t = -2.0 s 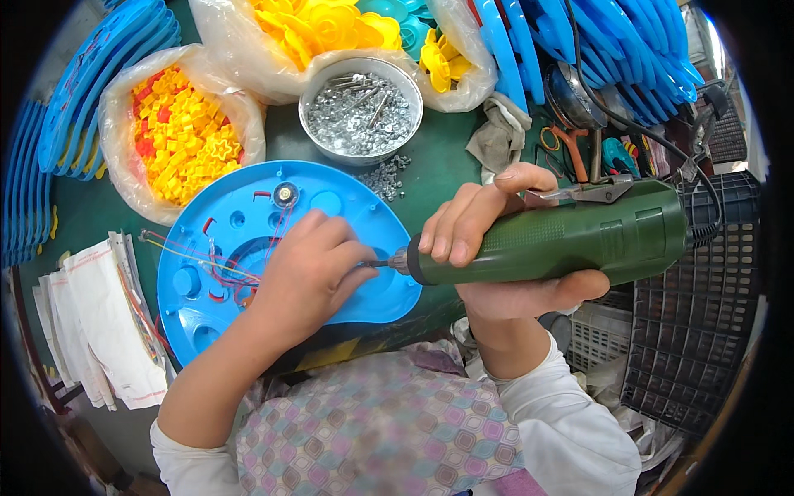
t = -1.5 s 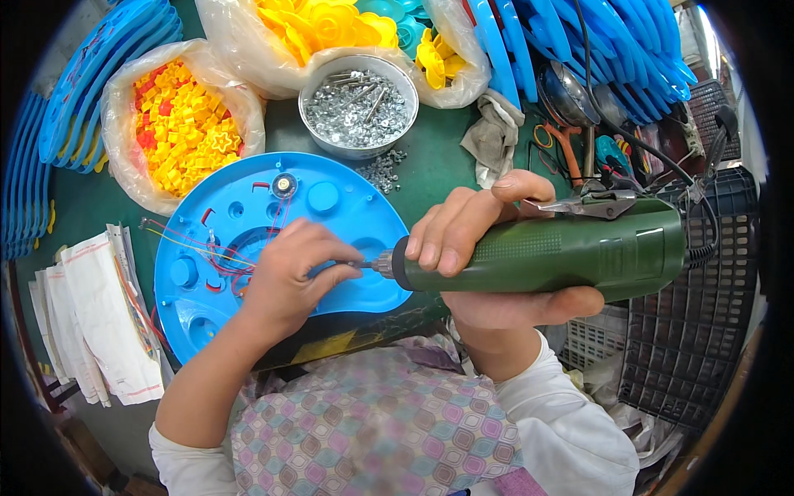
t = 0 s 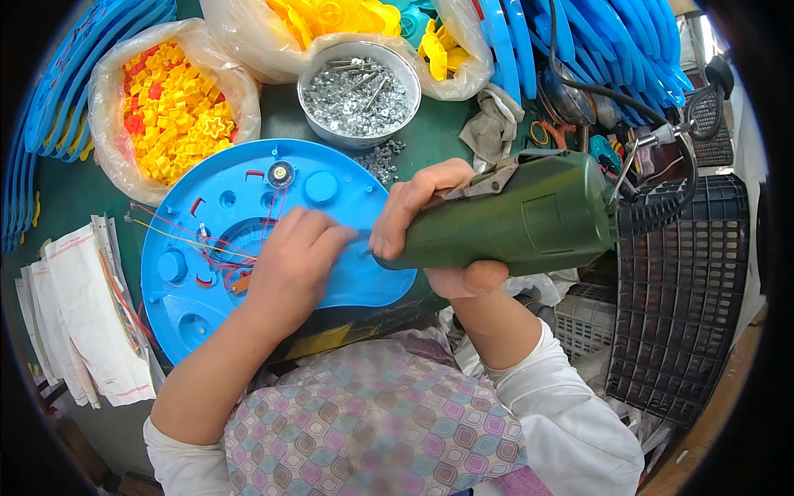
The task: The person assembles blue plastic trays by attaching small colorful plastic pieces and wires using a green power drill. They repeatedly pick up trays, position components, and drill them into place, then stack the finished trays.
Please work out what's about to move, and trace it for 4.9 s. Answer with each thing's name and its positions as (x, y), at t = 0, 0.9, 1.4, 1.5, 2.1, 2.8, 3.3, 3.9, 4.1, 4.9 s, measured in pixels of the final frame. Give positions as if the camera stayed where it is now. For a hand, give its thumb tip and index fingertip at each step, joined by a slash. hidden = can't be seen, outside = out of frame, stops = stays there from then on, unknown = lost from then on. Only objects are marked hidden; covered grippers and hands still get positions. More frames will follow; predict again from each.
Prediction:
green power drill: (502, 223) (358, 324) (185, 346) (181, 347) (180, 331) (535, 134) (466, 67) (536, 92) (534, 93) (423, 86)
left hand: (333, 256)/(349, 237) (257, 310)/(239, 301) (190, 323)/(159, 294) (189, 321)/(162, 291) (186, 319)/(164, 293) (195, 235)/(182, 200) (324, 124)/(333, 119) (344, 124)/(354, 107) (339, 121)/(347, 99) (272, 208)/(268, 159)
right hand: (516, 296)/(406, 193) (521, 417)/(246, 203) (205, 428)/(150, 275) (192, 423)/(149, 279) (187, 404)/(155, 297) (530, 111)/(515, 44) (420, 55)/(424, 39) (563, 92)/(495, 37) (568, 92)/(498, 38) (430, 89)/(349, 47)

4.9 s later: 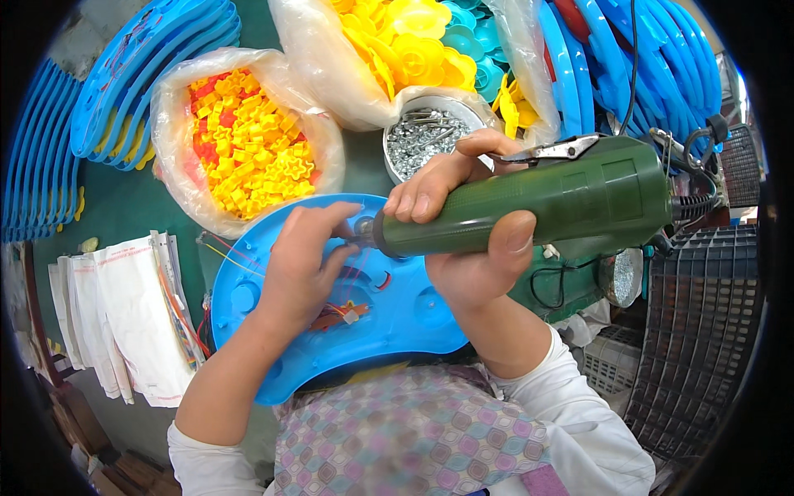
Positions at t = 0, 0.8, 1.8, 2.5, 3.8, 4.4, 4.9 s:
green power drill: (527, 203) (509, 206) (491, 192) hidden (537, 198) (497, 149) (585, 178)
right hand: (541, 226)/(455, 133) (486, 234)/(426, 138) (401, 235)/(390, 145) unknown

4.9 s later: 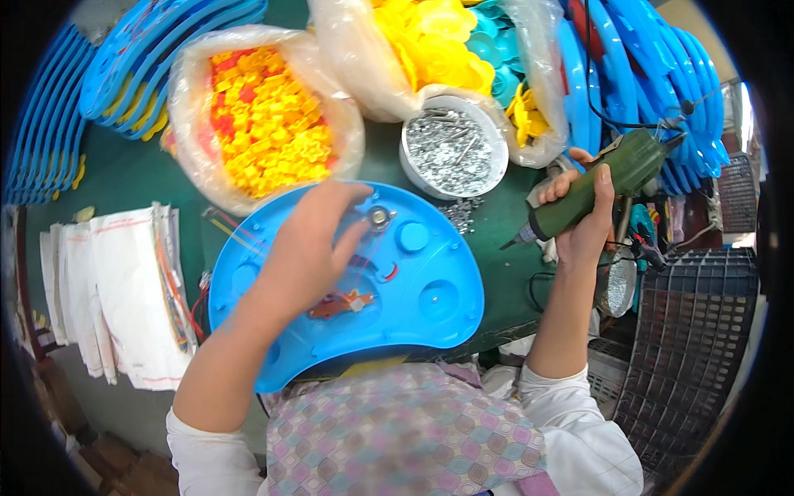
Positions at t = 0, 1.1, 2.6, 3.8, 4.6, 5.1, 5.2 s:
green power drill: (589, 190) (572, 158) stops
blue plastic tray with wires: (344, 273) (344, 273) (344, 273) (344, 273) (242, 157) (162, 3) (161, 4)
left hand: (363, 226)/(364, 200) (303, 270)/(317, 290) (306, 276)/(294, 258) (321, 264)/(322, 225) (108, 283)/(102, 258) (90, 87)/(96, 79) (85, 91)/(85, 96)
right hand: (608, 167)/(572, 151) (325, 303)/(330, 291) (335, 229)/(326, 223) (377, 237)/(375, 231) (456, 138)/(464, 113) (468, 85)/(480, 58) (463, 85)/(473, 61)

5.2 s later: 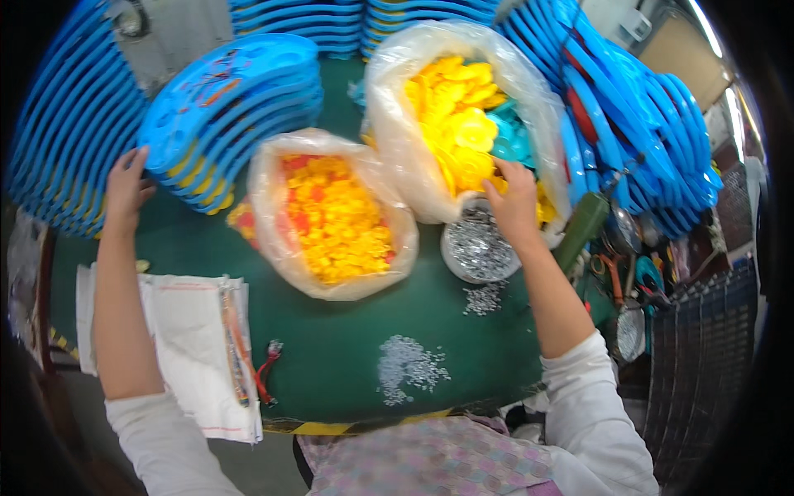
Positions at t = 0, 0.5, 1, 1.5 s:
yellow plastic flower piece: hidden (377, 294) (312, 393) (330, 401)
teal plastic flower piece: hidden hidden (510, 134) (467, 348)
left hand: (146, 148)/(142, 151) (383, 316)/(380, 260) (308, 402)/(309, 371) (341, 389)/(348, 365)
right hand: (487, 183)/(494, 161) (394, 300)/(389, 276) (504, 146)/(509, 133) (470, 384)/(469, 363)

